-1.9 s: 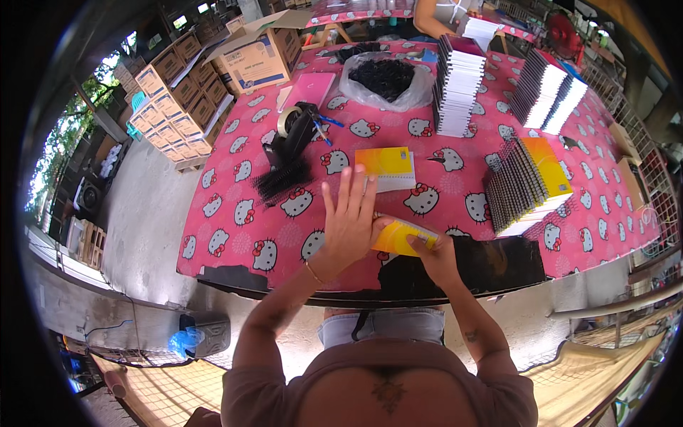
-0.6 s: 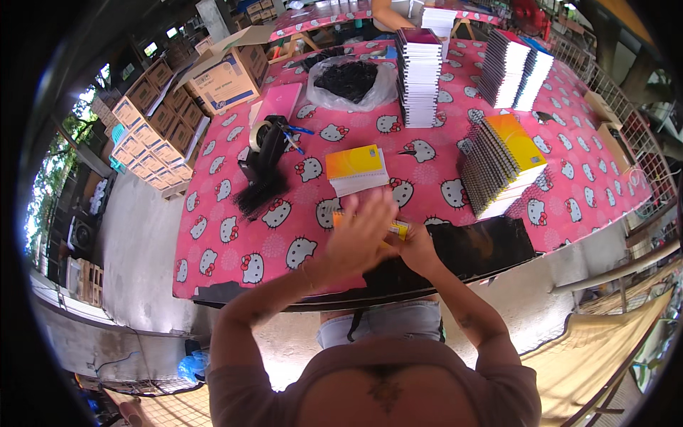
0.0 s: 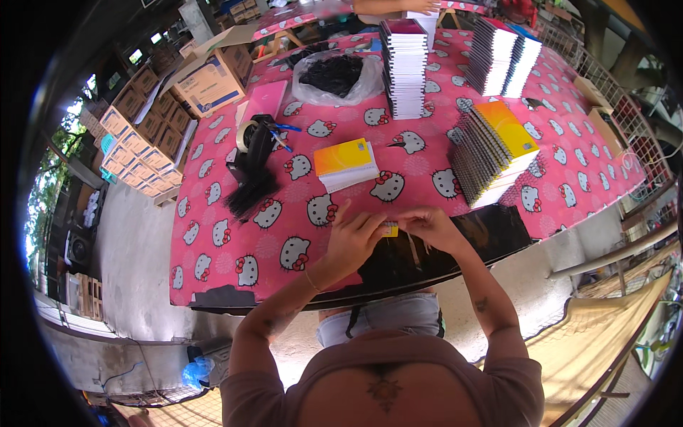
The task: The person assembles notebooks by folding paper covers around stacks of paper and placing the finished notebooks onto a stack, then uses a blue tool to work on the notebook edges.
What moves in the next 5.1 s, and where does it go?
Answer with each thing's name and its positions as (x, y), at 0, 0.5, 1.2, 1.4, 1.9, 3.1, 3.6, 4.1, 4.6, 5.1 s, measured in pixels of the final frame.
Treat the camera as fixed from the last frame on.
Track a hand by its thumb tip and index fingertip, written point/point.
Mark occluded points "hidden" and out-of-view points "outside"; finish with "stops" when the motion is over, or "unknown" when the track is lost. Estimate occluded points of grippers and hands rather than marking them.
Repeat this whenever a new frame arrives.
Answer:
yellow-orange notebook: (386, 228) (402, 209) (507, 127) stops
yellow-orange notebook: (343, 157) (343, 157) (343, 157) (343, 157) (346, 159) (349, 161) (349, 157) (373, 215) (367, 217) (366, 219)
left hand: (385, 231)/(383, 221) (388, 212)/(389, 195) (462, 86)/(457, 69) (348, 167)/(350, 154) (347, 179)/(349, 170) (345, 163)/(344, 161) (347, 163)/(343, 159) (349, 214)/(359, 197) (274, 202)/(270, 190) (311, 218)/(309, 208)
right hand: (399, 229)/(395, 217) (420, 209)/(423, 192) (547, 128)/(550, 113) (545, 161)/(545, 146) (398, 196)/(393, 180) (381, 170)/(376, 156) (373, 154)/(377, 146) (380, 217)/(381, 192) (377, 218)/(376, 207) (374, 221)/(368, 210)

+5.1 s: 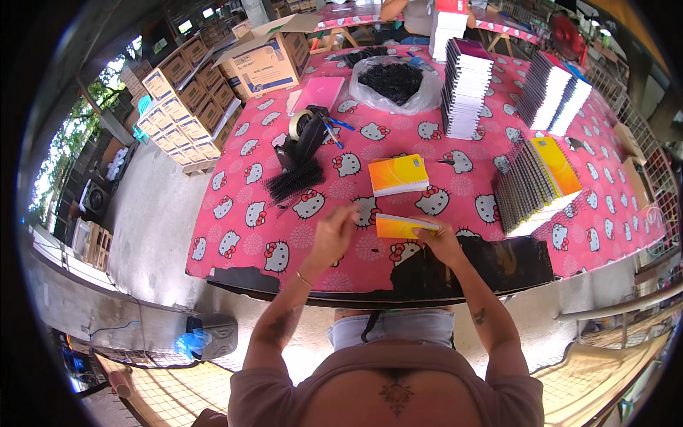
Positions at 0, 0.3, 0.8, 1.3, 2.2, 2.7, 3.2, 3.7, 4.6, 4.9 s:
yellow-orange notebook: (407, 227) (404, 228) (406, 231) (406, 232) (418, 236) (409, 229) (405, 228) (420, 237) (501, 162) (556, 162)
left hand: (354, 217)/(354, 207) (365, 226)/(364, 218) (375, 220)/(376, 213) (374, 223)/(377, 217) (401, 249)/(391, 213) (410, 280)/(410, 239) (420, 284)/(422, 244) (418, 240)/(420, 224) (473, 178)/(489, 164) (539, 175)/(553, 173)
right hand: (414, 231)/(409, 219) (413, 231)/(409, 221) (415, 233)/(409, 224) (415, 234)/(408, 226) (419, 235)/(415, 225) (414, 232)/(408, 222) (412, 233)/(409, 225) (414, 244)/(413, 225) (542, 212)/(566, 198) (557, 195)/(572, 180)

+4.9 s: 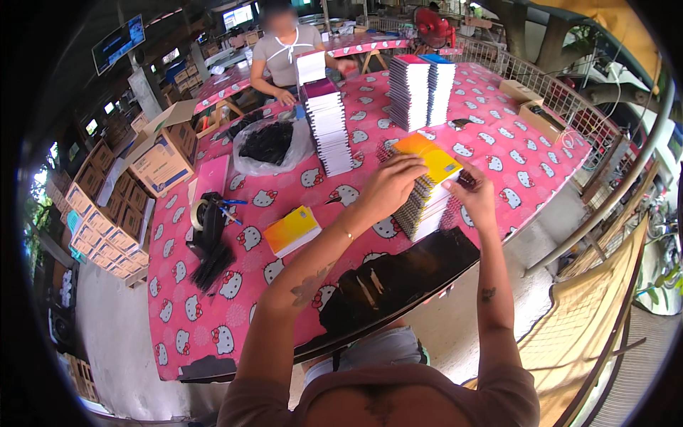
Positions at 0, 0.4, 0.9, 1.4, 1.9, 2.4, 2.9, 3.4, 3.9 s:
yellow-orange notebook: (290, 230) (290, 230) (291, 226) (292, 222) (293, 223) (327, 274) (332, 277) (330, 281) (329, 287)
left hand: (414, 177)/(426, 168) (356, 196)/(359, 183) (300, 243)/(298, 234) (300, 236)/(297, 230) (294, 230)/(296, 225) (322, 267)/(322, 258) (282, 220)/(275, 223) (296, 239)/(293, 234) (316, 290)/(317, 281)
right hand: (444, 184)/(457, 162) (488, 188)/(497, 167) (362, 255)/(358, 244) (345, 260)/(338, 250) (338, 268)/(330, 257) (338, 267)/(339, 256) (346, 266)/(350, 259) (346, 272)/(349, 264) (347, 278)/(344, 269)

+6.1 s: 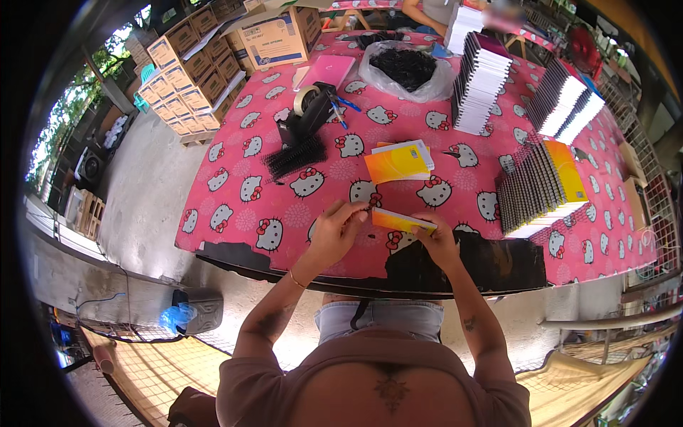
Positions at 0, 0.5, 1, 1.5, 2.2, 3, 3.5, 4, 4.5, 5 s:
yellow-orange notebook: (403, 222) (404, 224) (410, 226) (416, 229) (408, 236) (406, 240) (402, 237) (414, 237) (415, 229) (411, 234)
left hand: (361, 215)/(365, 205) (365, 209)/(365, 202) (387, 216)/(386, 205) (397, 217)/(395, 192) (388, 221)/(388, 213) (392, 232)/(389, 223) (394, 223)/(379, 179) (411, 246)/(404, 199) (417, 264)/(413, 221) (412, 241)/(411, 219)
right hand: (413, 228)/(414, 216) (414, 228)/(414, 219) (426, 229)/(425, 219) (430, 227)/(429, 218) (422, 233)/(423, 223) (420, 239)/(421, 229) (408, 235)/(408, 224) (412, 238)/(412, 217) (411, 231)/(408, 212) (406, 240)/(405, 227)

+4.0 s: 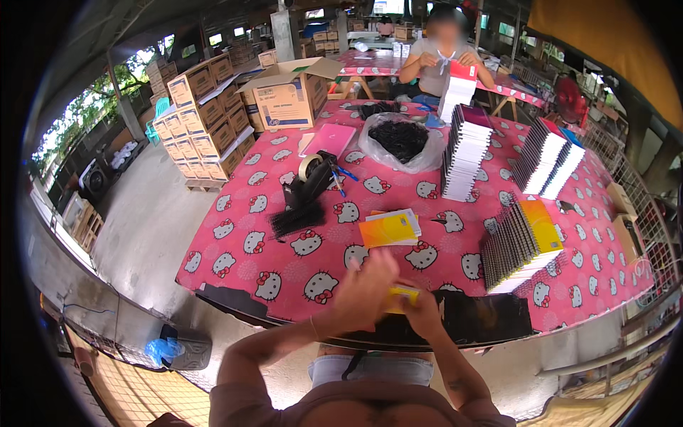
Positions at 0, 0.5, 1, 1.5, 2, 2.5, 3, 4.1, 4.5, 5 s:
yellow-orange notebook: (398, 296) (399, 289) (396, 294) (397, 295) (399, 296) (523, 249) (540, 221) stops
yellow-orange notebook: (387, 230) (387, 230) (387, 230) (387, 230) (387, 230) (387, 230) (387, 230) (383, 219) stops
left hand: (396, 304)/(389, 262) (402, 320)/(398, 282) (397, 299)/(396, 280) (391, 293)/(390, 287) (394, 300)/(392, 292) (519, 220)/(525, 200) (483, 206)/(482, 199) (384, 240)/(386, 229) (394, 233)/(391, 225) (393, 227)/(391, 222)
right hand: (396, 296)/(397, 278) (397, 291)/(394, 274) (392, 300)/(392, 288) (408, 297)/(408, 287) (407, 293)/(406, 287) (532, 248)/(538, 218) (535, 231)/(544, 212) (418, 267)/(425, 249) (410, 246)/(418, 230) (418, 239)/(422, 223)

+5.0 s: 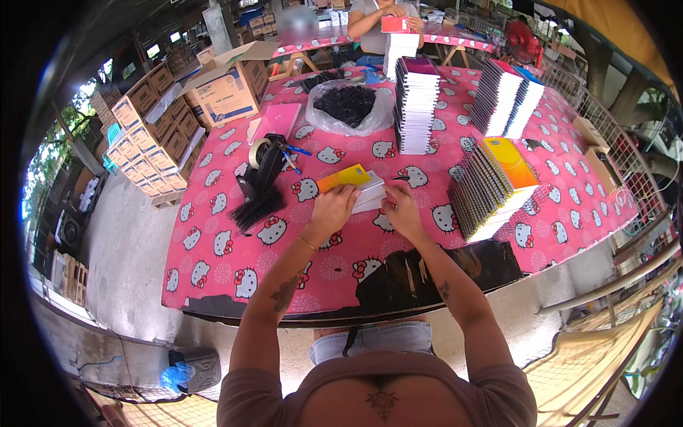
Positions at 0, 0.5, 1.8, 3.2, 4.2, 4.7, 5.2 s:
yellow-orange notebook: (350, 185) (371, 180) (374, 251) (376, 249) (374, 252) stops
left hand: (357, 193)/(354, 189) (361, 194)/(363, 175) (352, 252)/(360, 233) (289, 218)/(287, 208) (335, 253)/(335, 242) (339, 251)/(337, 240) (348, 250)/(346, 230)
right hand: (385, 200)/(386, 183) (391, 188)/(386, 169) (384, 260)/(392, 228) (384, 254)/(382, 245) (383, 257)/(379, 246) stops

